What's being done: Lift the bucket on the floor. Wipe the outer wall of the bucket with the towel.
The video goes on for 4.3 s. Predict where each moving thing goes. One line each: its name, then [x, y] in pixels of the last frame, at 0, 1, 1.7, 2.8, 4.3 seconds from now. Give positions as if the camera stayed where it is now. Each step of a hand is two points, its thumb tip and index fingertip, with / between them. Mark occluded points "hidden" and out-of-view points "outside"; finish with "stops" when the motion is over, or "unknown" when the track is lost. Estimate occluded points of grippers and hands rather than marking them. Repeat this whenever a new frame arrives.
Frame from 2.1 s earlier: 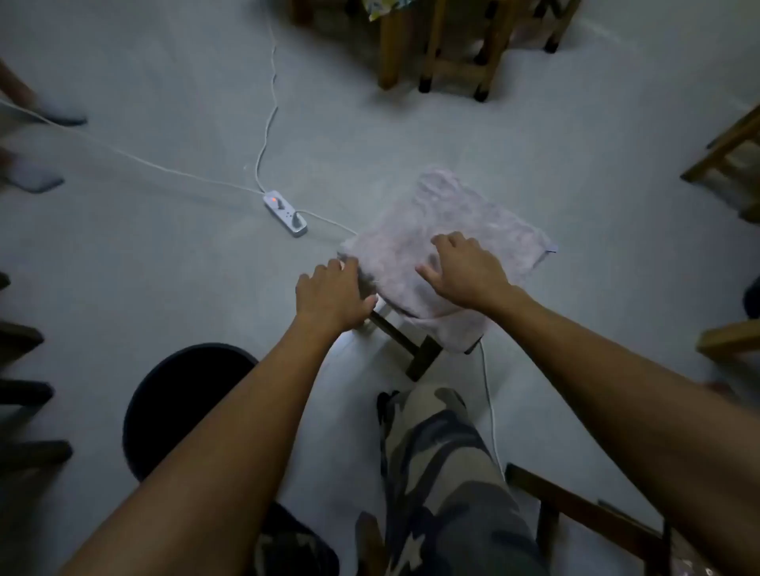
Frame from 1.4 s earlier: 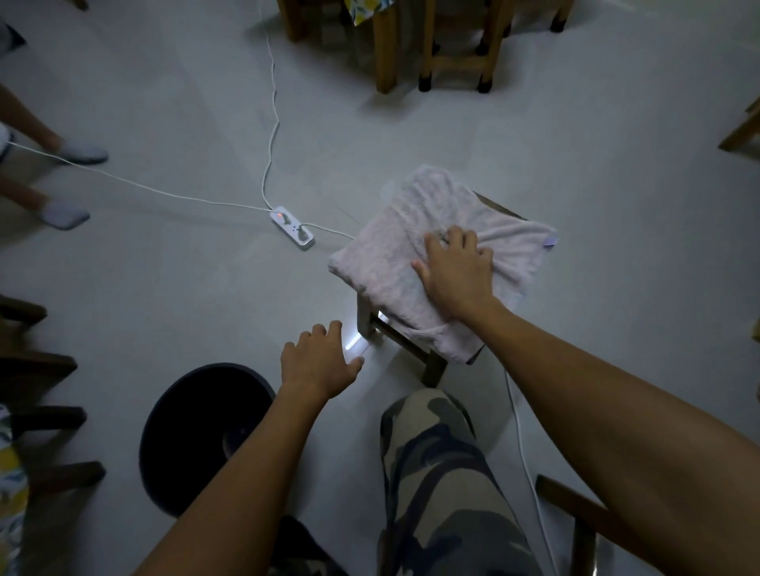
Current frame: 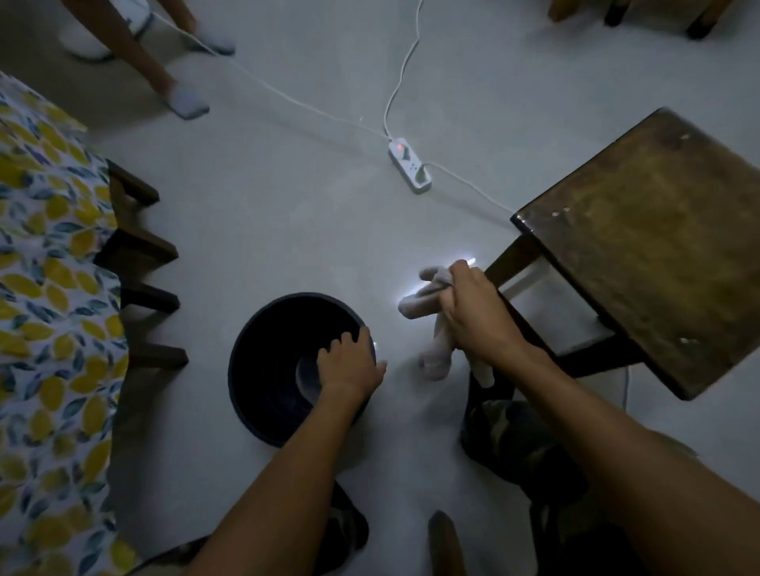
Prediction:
pale pink towel: [442, 318] [387, 331] [360, 348] [327, 342] [317, 346]
left hand: [386, 357]/[363, 329] [298, 358]/[286, 322] [311, 390]/[263, 351] [322, 407]/[278, 338] [323, 410]/[279, 345]
right hand: [449, 290]/[435, 279] [392, 302]/[383, 295] [356, 322]/[359, 314] [300, 369]/[302, 338] [297, 347]/[299, 327]

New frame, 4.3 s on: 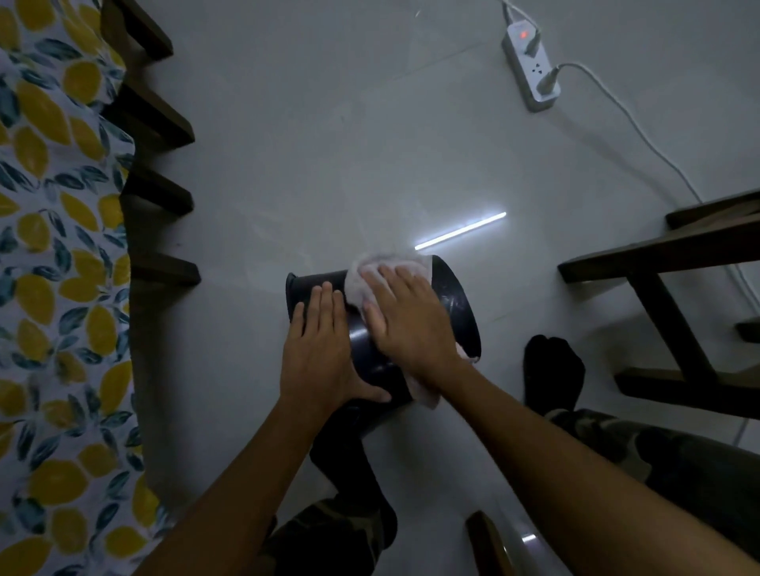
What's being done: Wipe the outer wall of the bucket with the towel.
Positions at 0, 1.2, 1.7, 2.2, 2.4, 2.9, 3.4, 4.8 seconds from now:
pale pink towel: [394, 303] [437, 311] [445, 305] [407, 314] [439, 333] [402, 307] [444, 307] [451, 333]
black plastic bucket: [378, 338] [381, 324] [395, 323] [393, 334] [388, 341] [388, 334] [390, 341] [386, 342]
left hand: [396, 394]/[339, 290] [406, 401]/[349, 303] [407, 348]/[333, 259] [419, 382]/[351, 291] [418, 383]/[346, 287] [411, 371]/[349, 285] [420, 388]/[348, 293] [418, 383]/[348, 288]
right hand: [367, 300]/[368, 270] [437, 290]/[448, 262] [431, 352]/[435, 313] [367, 300]/[366, 276] [399, 250]/[403, 273] [371, 327]/[367, 292] [425, 327]/[427, 293] [433, 250]/[428, 261]

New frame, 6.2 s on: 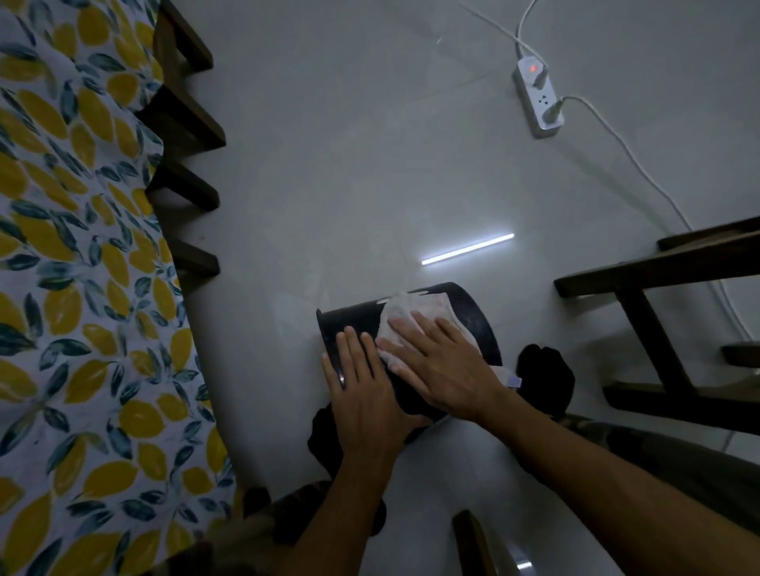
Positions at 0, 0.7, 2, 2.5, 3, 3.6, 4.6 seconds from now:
pale pink towel: [427, 333] [457, 335] [425, 342] [464, 364] [460, 365] [445, 363] [457, 366]
black plastic bucket: [406, 359] [405, 364] [407, 378] [407, 382] [403, 383] [404, 386] [403, 374]
left hand: [441, 419]/[363, 341] [431, 441]/[365, 356] [424, 423]/[359, 326] [423, 422]/[356, 325] [421, 422]/[358, 327] [423, 428]/[359, 332] [413, 393]/[360, 298]
right hand: [398, 365]/[388, 342] [436, 339]/[438, 311] [391, 366]/[388, 338] [434, 322]/[434, 321] [420, 295]/[425, 308] [403, 295]/[414, 308] [422, 286]/[425, 301]

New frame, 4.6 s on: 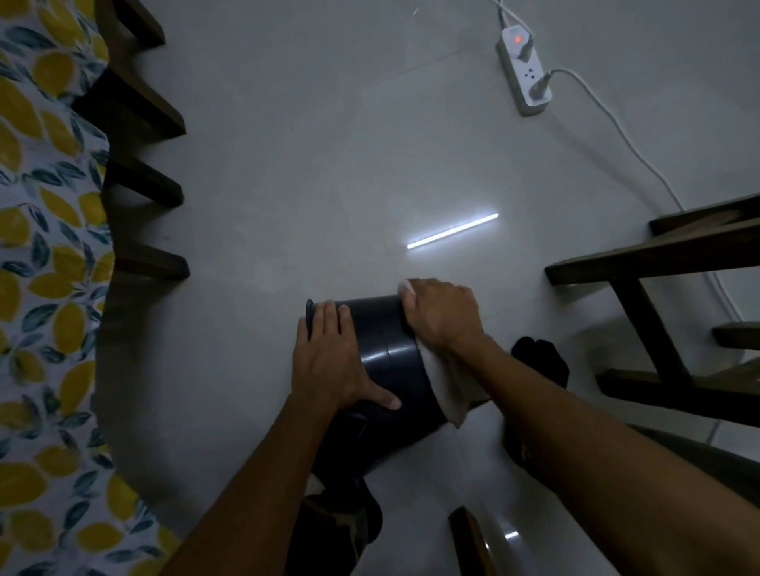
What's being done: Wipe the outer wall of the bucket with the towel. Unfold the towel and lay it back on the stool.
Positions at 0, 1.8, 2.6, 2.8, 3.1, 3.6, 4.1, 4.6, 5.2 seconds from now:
pale pink towel: [449, 368] [449, 318] [500, 284] [531, 330] [726, 474] hidden hidden hidden hidden
black plastic bucket: [392, 380] [332, 299] [360, 290] stops
left hand: [404, 403]/[342, 300] [461, 339]/[429, 277] [474, 207]/[533, 269] [534, 185]/[578, 207] unknown
right hand: [408, 284]/[413, 299] [454, 291]/[437, 276] [476, 267]/[470, 217] [577, 238]/[501, 182] unknown

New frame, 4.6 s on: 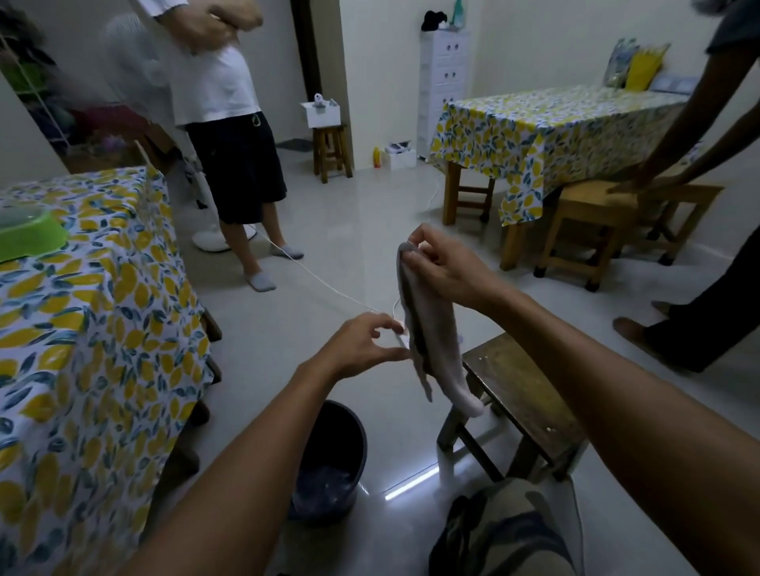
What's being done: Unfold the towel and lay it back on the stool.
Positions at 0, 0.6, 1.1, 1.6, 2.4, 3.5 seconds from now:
pale pink towel: [433, 330] [449, 341] [501, 338] [529, 342] [543, 381] [535, 390]
left hand: [411, 349]/[403, 327] [393, 362]/[396, 361] [407, 290]/[410, 293] [461, 264]/[464, 267] [527, 309]/[525, 309] [554, 353]/[544, 326]
right hand: [407, 249]/[406, 250] [457, 239]/[458, 241] [597, 298]/[598, 304] [658, 352]/[656, 355] [665, 396]/[663, 402] [556, 376]/[588, 365]

